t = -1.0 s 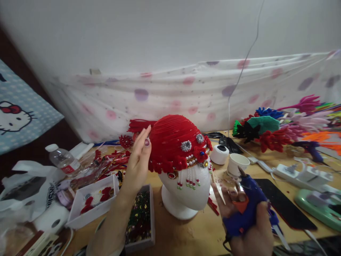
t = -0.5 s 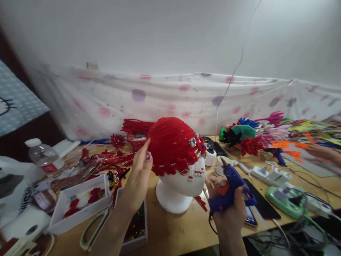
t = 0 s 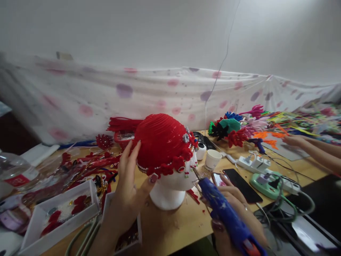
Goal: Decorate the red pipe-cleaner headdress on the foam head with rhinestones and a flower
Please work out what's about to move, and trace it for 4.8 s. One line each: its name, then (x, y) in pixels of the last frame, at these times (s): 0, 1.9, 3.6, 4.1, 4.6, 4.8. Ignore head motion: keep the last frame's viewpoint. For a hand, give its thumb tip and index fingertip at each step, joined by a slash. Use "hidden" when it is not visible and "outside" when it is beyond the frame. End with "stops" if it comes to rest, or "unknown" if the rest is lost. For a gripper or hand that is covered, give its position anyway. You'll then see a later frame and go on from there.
blue hot glue gun: hidden (229, 211) (221, 196) (221, 187) (220, 179) (220, 177)
left hand: (150, 169)/(139, 142) (107, 193)/(109, 193) (118, 201)/(117, 196) (131, 207)/(126, 209) (173, 173)/(175, 171) (173, 166)/(177, 164)

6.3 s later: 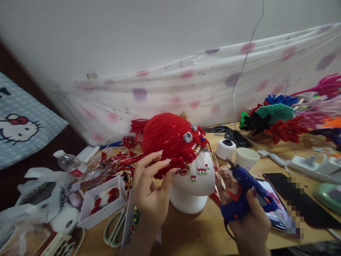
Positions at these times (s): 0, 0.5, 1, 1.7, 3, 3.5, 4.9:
blue hot glue gun: (247, 186) (249, 186) (249, 186) (250, 186) (249, 188) (249, 187) (307, 255)
left hand: (170, 168)/(169, 163) (174, 172)/(164, 155) (176, 166)/(161, 143) (170, 168)/(165, 154) (175, 168)/(177, 168) (164, 168)/(169, 168) unknown
right hand: (250, 185)/(238, 192) (250, 185)/(236, 189) (251, 186)/(238, 189) (251, 185)/(239, 188) (248, 187)/(237, 182) (248, 187)/(236, 180) (309, 255)/(270, 242)

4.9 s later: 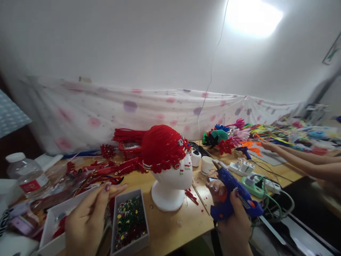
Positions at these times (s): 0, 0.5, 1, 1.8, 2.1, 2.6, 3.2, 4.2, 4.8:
blue hot glue gun: (233, 188) (212, 173) (206, 174) (202, 175) (202, 176) (201, 176) (202, 177) (215, 179) (198, 197)
right hand: (233, 186)/(222, 191) (196, 172)/(194, 171) (191, 174)/(191, 174) (186, 175)/(191, 168) (187, 175)/(190, 168) (186, 177)/(191, 169) (186, 179)/(191, 169) (200, 176)/(202, 176) unknown

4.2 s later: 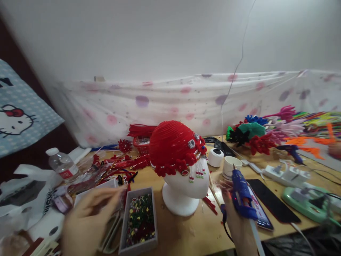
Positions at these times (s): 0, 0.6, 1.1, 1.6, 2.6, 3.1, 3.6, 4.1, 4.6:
blue hot glue gun: (241, 192) (217, 215) (188, 240) (192, 239) (233, 216) (237, 203) (234, 197) (231, 193) (229, 194)
small rhinestone: hidden hidden hidden hidden (143, 178) (163, 187) (155, 189) (166, 204) (175, 191)
left hand: (118, 192)/(112, 193) (99, 191)/(105, 189) (116, 192)/(115, 177) (135, 215)/(136, 221) (144, 177)/(147, 171) (163, 186)/(163, 184) (157, 188)/(155, 190) (162, 198)/(155, 194) (153, 188)/(152, 196)

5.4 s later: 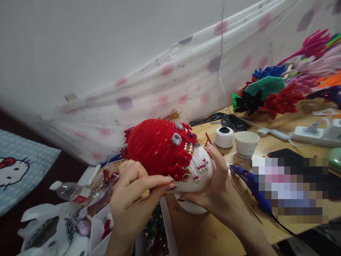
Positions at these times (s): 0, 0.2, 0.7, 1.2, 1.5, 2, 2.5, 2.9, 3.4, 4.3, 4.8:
foam head with red headdress: (170, 156) (169, 155) (170, 155) (171, 155) (171, 155) (171, 155) (171, 155) (171, 155) (171, 155) (169, 165) (169, 165)
left hand: (167, 176)/(171, 178) (167, 175)/(172, 176) (167, 174)/(171, 177) (168, 175)/(169, 180) (173, 175)/(171, 178) (168, 173)/(168, 180) (169, 175)/(167, 180) (169, 173)/(167, 181) (173, 175)/(168, 181) (139, 249)/(145, 233) outside
right hand: (181, 193)/(211, 148) (181, 191)/(209, 149) (182, 188)/(210, 148) (183, 188)/(211, 149) (182, 187)/(210, 149) (183, 187)/(209, 149) (183, 187)/(209, 150) (182, 186)/(209, 149) (183, 186)/(208, 149) outside/(158, 242) outside

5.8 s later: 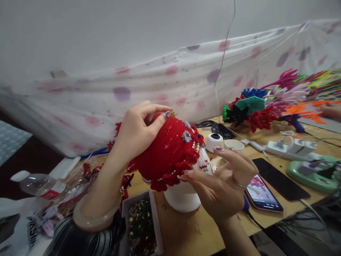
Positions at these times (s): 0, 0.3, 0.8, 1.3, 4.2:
foam head with red headdress: (173, 156) (172, 158) (171, 157) (171, 157) (170, 196)
left hand: (163, 117)/(172, 112) (163, 117)/(172, 112) (163, 116)/(171, 113) (162, 116)/(170, 114) outside
right hand: (189, 170)/(188, 174) (189, 170)/(186, 176) (186, 173)/(189, 176) (190, 172)/(191, 176) outside

